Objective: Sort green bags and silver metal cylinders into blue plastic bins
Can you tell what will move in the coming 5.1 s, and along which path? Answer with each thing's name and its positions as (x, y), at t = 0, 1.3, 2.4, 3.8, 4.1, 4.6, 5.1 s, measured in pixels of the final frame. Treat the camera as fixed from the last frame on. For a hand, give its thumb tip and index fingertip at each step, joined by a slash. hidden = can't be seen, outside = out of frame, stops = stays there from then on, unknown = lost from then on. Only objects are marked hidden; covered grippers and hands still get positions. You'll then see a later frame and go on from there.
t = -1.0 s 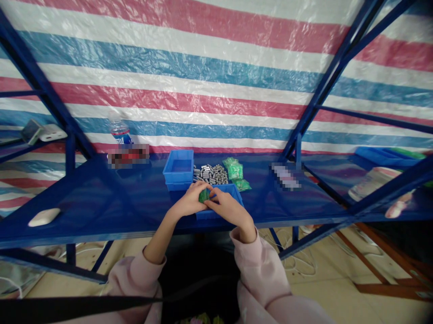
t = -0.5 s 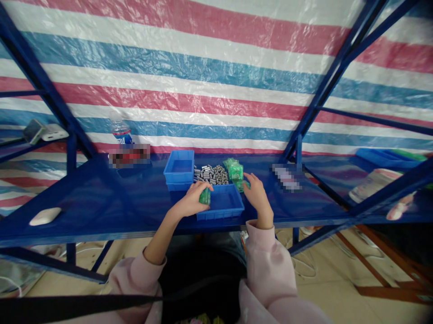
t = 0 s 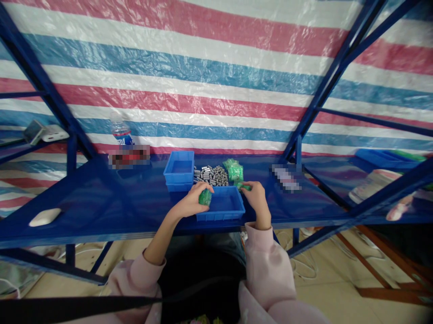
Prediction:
small green bag: (244, 186) (229, 190) (211, 195) hidden hidden hidden hidden
right hand: (243, 187)/(242, 183) (234, 185)/(234, 180) (214, 195)/(213, 198) (215, 199)/(212, 181) (210, 198)/(211, 181) (209, 198)/(213, 183) (247, 187)/(253, 182)

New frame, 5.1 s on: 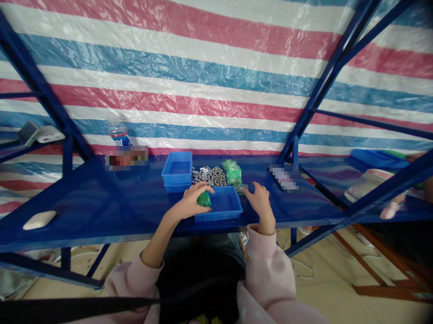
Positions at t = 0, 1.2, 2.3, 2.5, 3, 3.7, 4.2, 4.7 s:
small green bag: (242, 189) (241, 179) (209, 196) hidden hidden hidden hidden hidden
right hand: (244, 188)/(250, 182) (247, 181)/(250, 180) (215, 203)/(208, 195) (217, 204)/(208, 191) (214, 198)/(215, 189) (215, 205)/(212, 199) (237, 184)/(235, 179) (237, 190)/(235, 181)

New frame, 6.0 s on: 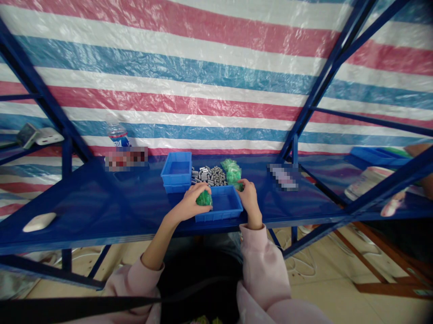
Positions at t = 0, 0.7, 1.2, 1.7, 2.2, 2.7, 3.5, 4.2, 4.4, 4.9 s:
small green bag: (240, 186) (240, 177) (228, 183) (211, 197) hidden hidden hidden hidden hidden hidden
left hand: (211, 207)/(211, 196) (210, 208)/(211, 197) (211, 207)/(211, 196) (210, 207)/(211, 196) (209, 206)/(211, 196) (210, 205)/(214, 187) (211, 206)/(212, 195) stops
right hand: (236, 189)/(238, 182) (244, 179)/(244, 176) (230, 186)/(232, 190) (217, 197)/(218, 202) (212, 200)/(211, 207) (211, 207)/(208, 201) (227, 186)/(221, 180) (236, 191)/(231, 183) (236, 191)/(235, 181) (236, 191)/(235, 185)

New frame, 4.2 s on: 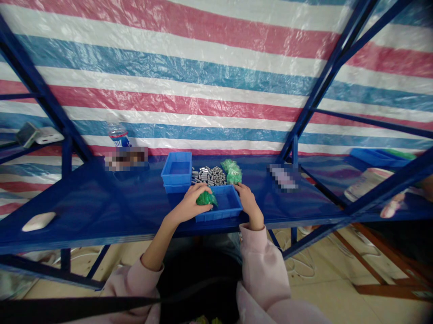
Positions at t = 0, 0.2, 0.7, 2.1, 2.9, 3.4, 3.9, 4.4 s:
small green bag: (235, 180) (237, 183) (239, 187) (242, 187) (217, 195) (210, 196) hidden hidden
right hand: (236, 191)/(231, 184) (236, 191)/(235, 182) (236, 191)/(235, 186) (243, 189)/(243, 182) (223, 195)/(224, 198) (218, 197)/(217, 199) (214, 194)/(214, 200) (213, 194)/(211, 198)

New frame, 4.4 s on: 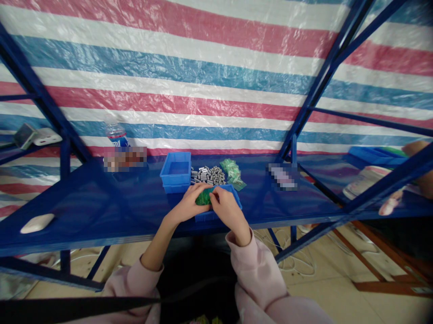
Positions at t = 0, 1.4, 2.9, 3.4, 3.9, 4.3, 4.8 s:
small green bag: (239, 184) hidden (242, 183) (221, 191) (212, 195) hidden hidden
left hand: (211, 205)/(213, 187) (216, 206)/(216, 191) (216, 205)/(216, 192) (216, 206)/(216, 191) (214, 205)/(215, 192) (215, 205)/(219, 186) (216, 205)/(215, 198)
right hand: (212, 194)/(210, 198) (230, 186)/(224, 185) (247, 180)/(247, 177) (225, 192)/(226, 192) (214, 193)/(214, 197) (214, 194)/(212, 197) (216, 198)/(212, 197)

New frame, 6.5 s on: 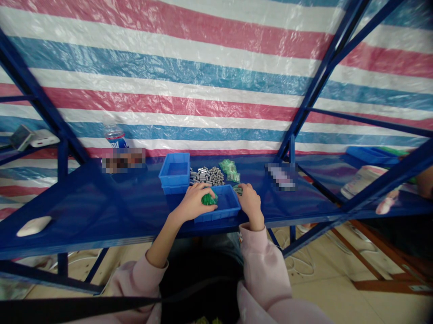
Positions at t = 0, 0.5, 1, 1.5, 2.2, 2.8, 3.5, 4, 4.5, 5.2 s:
small green bag: (238, 190) (243, 187) (238, 183) (220, 193) (217, 192) (214, 194) hidden hidden hidden hidden
left hand: (216, 206)/(215, 200) (216, 207)/(215, 200) (216, 206)/(214, 200) (215, 207)/(214, 199) (215, 206)/(213, 195) (215, 205)/(214, 193) (217, 208)/(220, 193) stops
right hand: (237, 192)/(239, 187) (246, 188)/(244, 185) (246, 179)/(247, 174) (221, 186)/(222, 186) (224, 196)/(221, 188) (219, 198)/(217, 199) (220, 201)/(214, 199) (221, 201)/(216, 197) (234, 181)/(231, 176) (234, 189)/(231, 180)

